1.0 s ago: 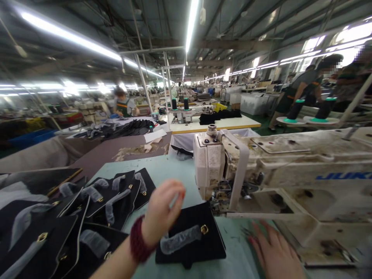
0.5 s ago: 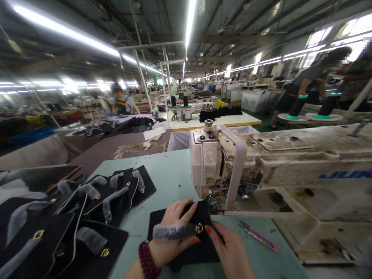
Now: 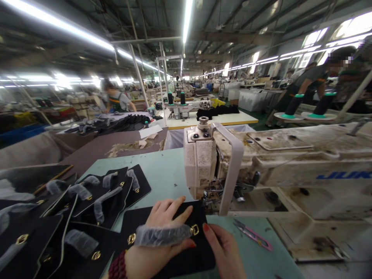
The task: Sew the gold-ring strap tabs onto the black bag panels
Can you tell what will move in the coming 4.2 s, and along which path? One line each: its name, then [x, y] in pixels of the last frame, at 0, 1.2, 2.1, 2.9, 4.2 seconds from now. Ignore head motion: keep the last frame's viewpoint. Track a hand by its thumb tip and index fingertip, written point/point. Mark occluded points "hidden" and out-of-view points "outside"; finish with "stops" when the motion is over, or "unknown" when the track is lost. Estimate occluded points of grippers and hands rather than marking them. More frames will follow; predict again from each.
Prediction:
black bag panel with wrapped handle and gold rings: [167, 239] [170, 222] [171, 222] [173, 215] [171, 217]
left hand: [195, 244]/[193, 209] [193, 221]/[194, 202] [194, 221]/[193, 208] [192, 209]/[195, 202] [197, 213]/[191, 237]
right hand: [204, 225]/[199, 240] [202, 224]/[196, 238] [203, 223]/[198, 243] [202, 213]/[199, 232] [205, 222]/[202, 229]

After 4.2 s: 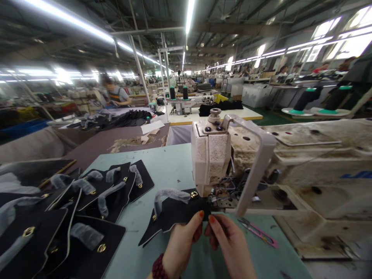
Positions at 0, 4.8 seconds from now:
black bag panel with wrapped handle and gold rings: [176, 214] [186, 242]
left hand: [202, 210]/[196, 233] [167, 228]/[159, 207]
right hand: [211, 219]/[207, 225] [240, 242]/[224, 228]

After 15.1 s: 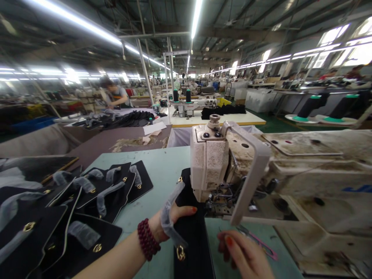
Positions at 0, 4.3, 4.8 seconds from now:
black bag panel with wrapped handle and gold rings: [191, 225] [204, 237] [202, 231]
left hand: [198, 211]/[203, 198] [210, 246]/[198, 216] unknown
right hand: [230, 236]/[221, 240] [227, 223]/[222, 227] [217, 217]/[220, 235]

